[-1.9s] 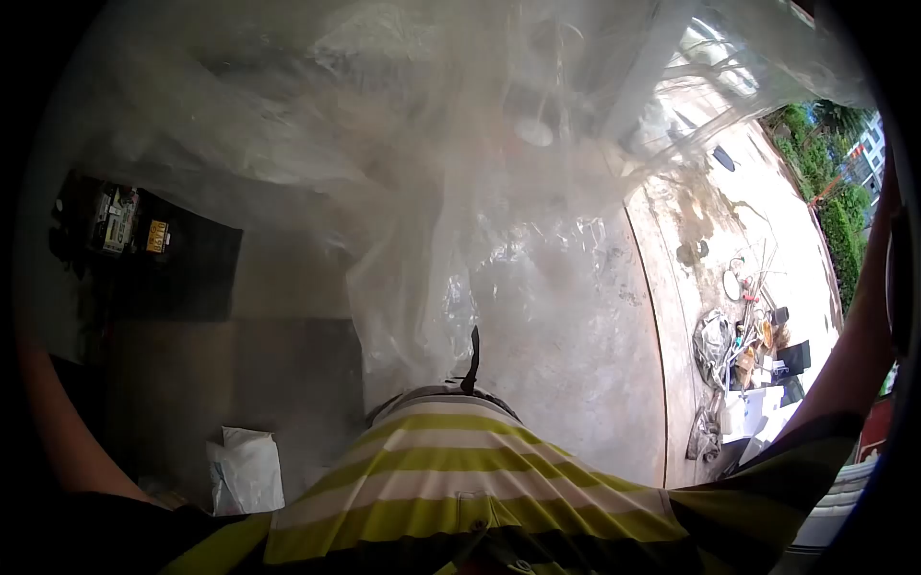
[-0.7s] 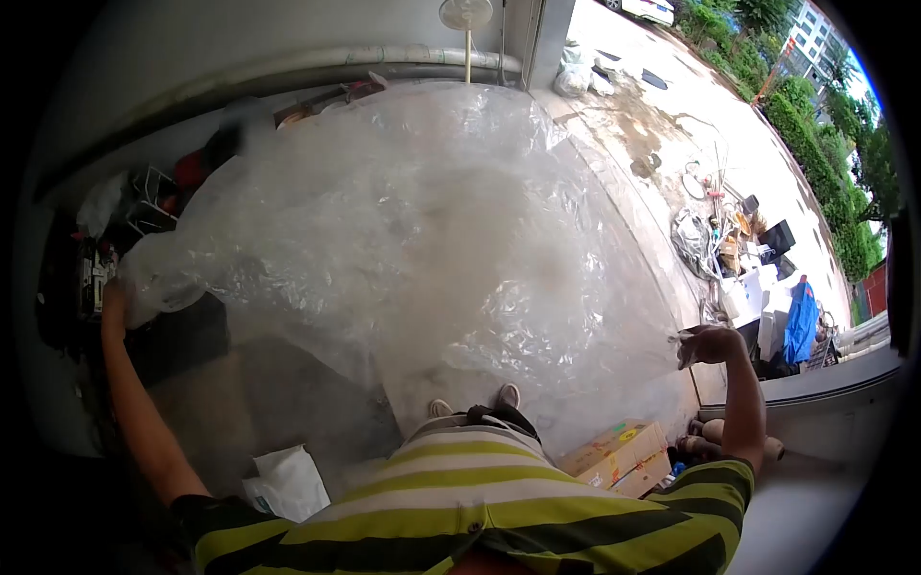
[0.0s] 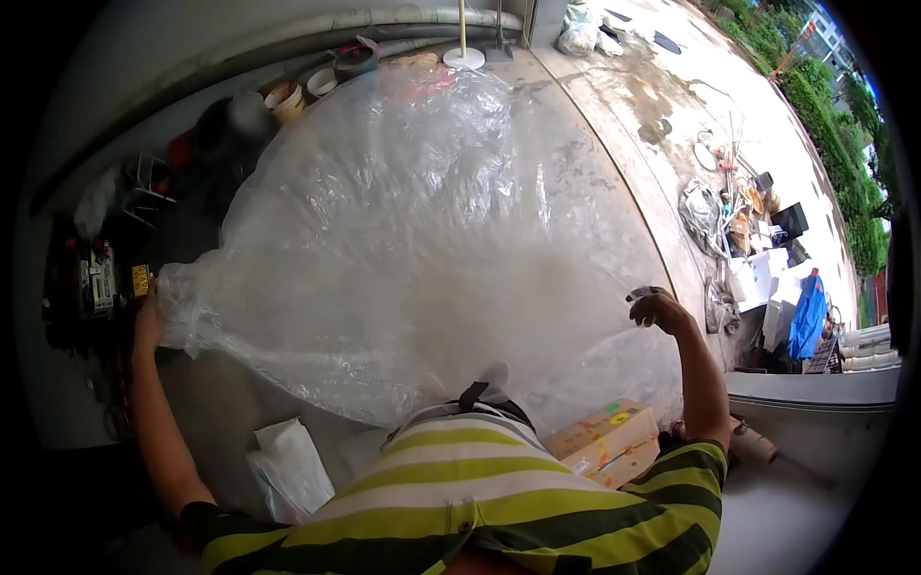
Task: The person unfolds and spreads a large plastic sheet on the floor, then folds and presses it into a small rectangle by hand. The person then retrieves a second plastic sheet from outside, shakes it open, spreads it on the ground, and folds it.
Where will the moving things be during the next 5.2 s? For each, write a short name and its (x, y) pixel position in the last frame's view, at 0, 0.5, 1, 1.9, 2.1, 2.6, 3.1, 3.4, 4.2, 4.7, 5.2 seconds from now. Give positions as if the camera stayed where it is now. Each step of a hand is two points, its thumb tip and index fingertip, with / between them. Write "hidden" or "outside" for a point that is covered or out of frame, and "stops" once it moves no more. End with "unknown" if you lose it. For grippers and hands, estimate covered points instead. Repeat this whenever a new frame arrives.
large clear plastic sheet: (424, 259) (413, 278) (418, 308) (407, 212) (418, 207) (431, 227) (441, 234) (442, 240) (439, 251) (419, 262) (400, 287)
left hand: (160, 300)/(154, 280) (197, 373)/(188, 373) (221, 444)/(213, 437) (186, 267)/(186, 269) (199, 257)/(198, 261) (241, 277)/(234, 280) (276, 253)/(268, 253) (352, 239)/(349, 230) (396, 232)/(394, 219) (395, 274)/(392, 259) (354, 300)/(344, 291)
right hand: (637, 296)/(634, 303) (711, 326)/(707, 329) (715, 375)/(706, 382) (676, 201)/(674, 196) (662, 193)/(661, 190) (630, 214)/(634, 219) (592, 206)/(599, 209) (550, 219)/(558, 215) (484, 219)/(484, 219) (487, 258)/(485, 246) (503, 278)/(504, 266)

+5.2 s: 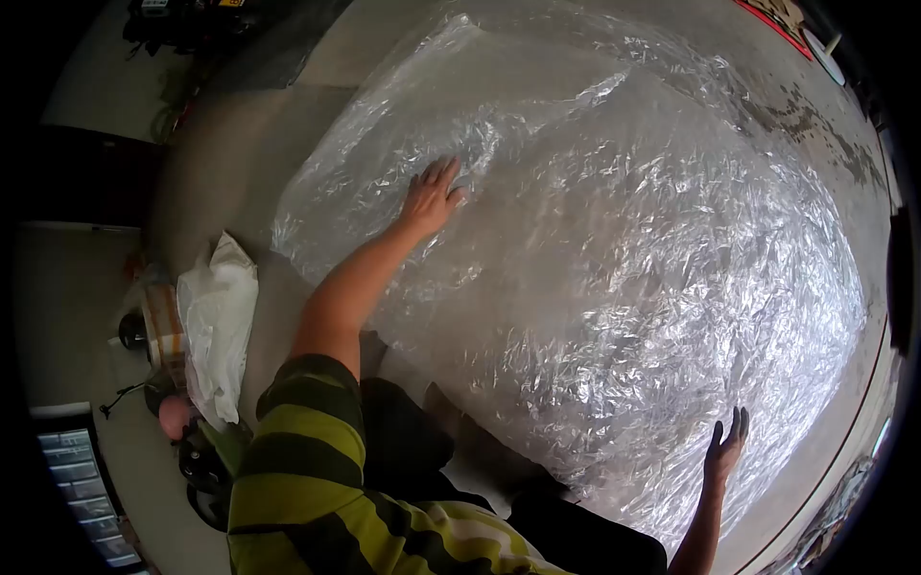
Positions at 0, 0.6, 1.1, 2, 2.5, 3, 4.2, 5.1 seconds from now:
large clear plastic sheet: (568, 259) (536, 268) (568, 296) (647, 323) (630, 307) (652, 303) (564, 208) (670, 269)
left hand: (458, 196)/(454, 163) (315, 236)/(315, 242) (287, 252)/(286, 265) (339, 258)/(324, 240) (337, 315)/(333, 287) (351, 115)/(364, 124) (426, 148)/(441, 116) (398, 200)/(406, 204)
right hand: (718, 423)/(737, 407) (664, 525)/(678, 524) (673, 545)/(679, 555) (665, 548)/(673, 564) (637, 538)/(637, 532) (781, 454)/(775, 451) (714, 432)/(736, 415) (709, 469)/(708, 467)

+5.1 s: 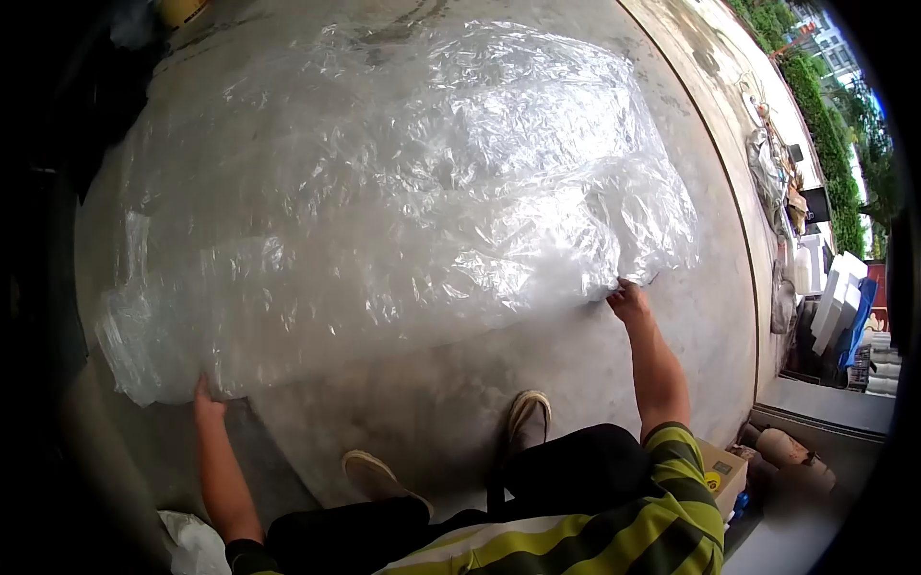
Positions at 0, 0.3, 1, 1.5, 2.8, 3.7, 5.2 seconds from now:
large clear plastic sheet: (403, 201) (386, 196) (312, 60) (398, 97) (248, 93) (223, 144) (266, 222)
left hand: (199, 364)/(209, 360) (173, 357)/(179, 355) (142, 54)/(143, 67) (217, 156)/(218, 131) (102, 155)/(104, 160) (130, 204)/(119, 201) (154, 302)/(150, 305)
right hand: (620, 277)/(618, 276) (630, 301)/(628, 301) (677, 84)/(678, 105) (565, 138)/(579, 113) (663, 119)/(644, 120) (458, 137)/(461, 93) (490, 254)/(478, 231)

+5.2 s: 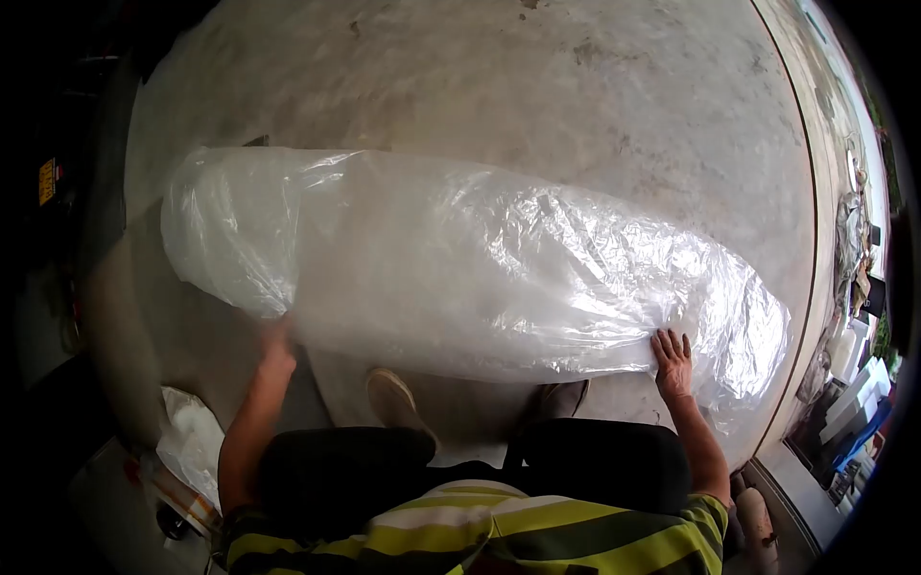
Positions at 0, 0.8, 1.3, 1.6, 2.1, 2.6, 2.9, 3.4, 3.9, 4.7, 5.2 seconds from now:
large clear plastic sheet: (468, 266) (477, 306) (392, 300) (359, 310) (332, 311) (322, 311) (345, 312) (377, 339) (513, 364) (505, 325) (495, 323)
left hand: (281, 305)/(268, 300) (367, 285)/(372, 244) (318, 292)/(307, 253) (287, 283)/(270, 252) (246, 275)/(231, 248) (222, 272)/(211, 255) (207, 322)/(213, 329) (201, 333)/(190, 313) (460, 417)/(470, 377) (404, 362)/(417, 330) (404, 299)/(417, 261)
right hand: (656, 357)/(654, 334) (634, 301)/(658, 279) (597, 327)/(607, 290) (520, 355)/(499, 306) (520, 357)/(501, 305) (520, 355)/(495, 305) (519, 358)/(497, 307) (529, 345)/(516, 301) (557, 338)/(566, 300) (437, 325)/(423, 291) (461, 390)/(440, 358)

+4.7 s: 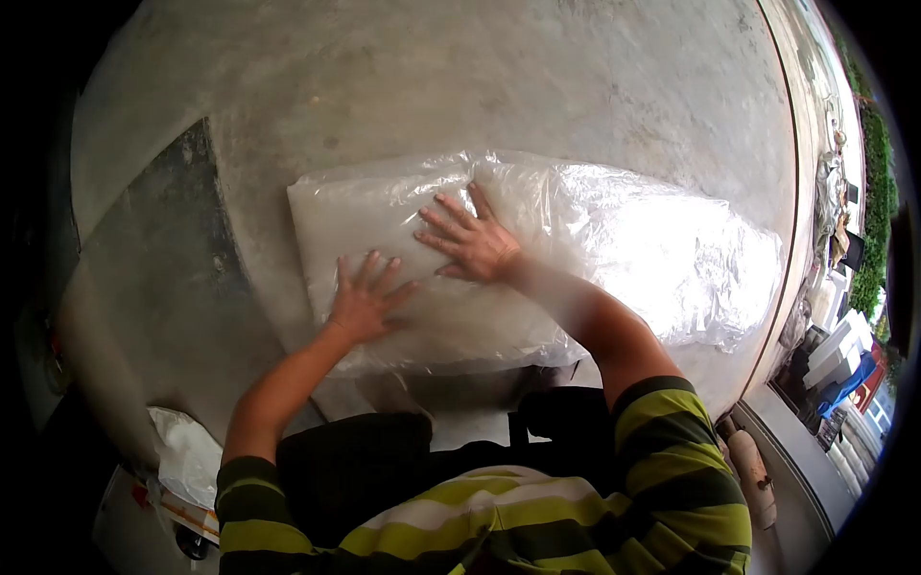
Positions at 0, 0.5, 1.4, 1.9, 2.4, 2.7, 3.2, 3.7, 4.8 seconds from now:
large clear plastic sheet: (525, 259) (514, 259) (522, 270) (550, 275) (702, 377) (765, 372) (688, 297) (683, 284) (674, 277)
left hand: (406, 323)/(416, 281) (395, 245)/(406, 194) (371, 284)/(378, 237) (315, 271)/(301, 245) (746, 483)/(742, 397) (821, 344)/(811, 290) (638, 343)/(651, 301) unknown
right hand: (441, 271)/(418, 230) (481, 345)/(451, 311) (485, 252)/(466, 207) (531, 317)/(522, 282) (680, 362)/(658, 310) (805, 295)/(763, 272) (687, 331)/(690, 307) (665, 262)/(677, 227) (643, 327)/(648, 286)

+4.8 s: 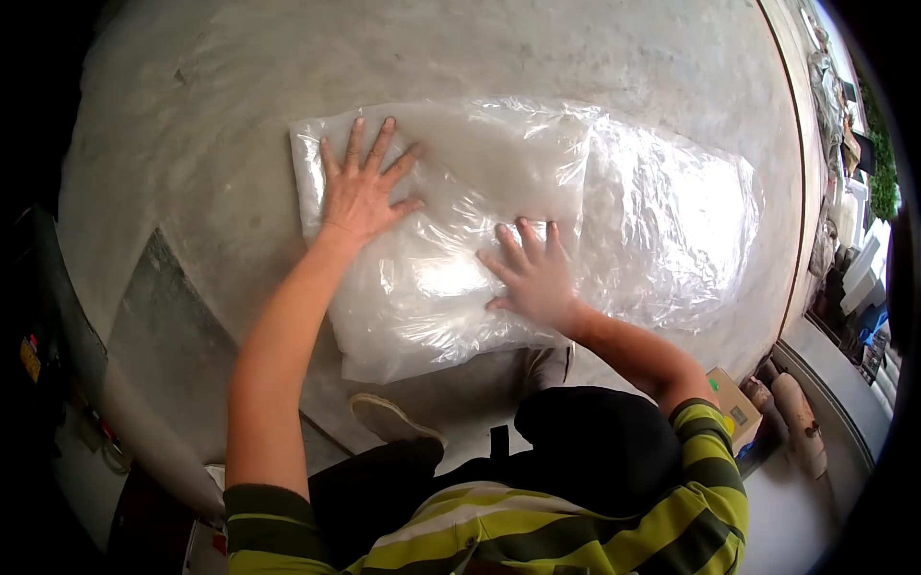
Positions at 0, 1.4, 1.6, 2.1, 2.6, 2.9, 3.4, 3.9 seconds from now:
large clear plastic sheet: (518, 230) (462, 333) (554, 463) (530, 281) (517, 238) (519, 236) (514, 248) (506, 241)
left hand: (417, 200)/(422, 140) (215, 424)/(153, 304) (561, 442)/(536, 358) (500, 317)/(485, 252) (515, 291)/(513, 233) (520, 277)/(515, 226) (516, 280)/(509, 231) (527, 347)/(569, 317)
right hand: (494, 305)/(482, 250) (439, 300)/(423, 243) (551, 301)/(562, 257) (610, 240)/(645, 188) (555, 207)/(574, 159) (554, 204)/(571, 162) (568, 204)/(575, 166) (460, 210)/(420, 173)

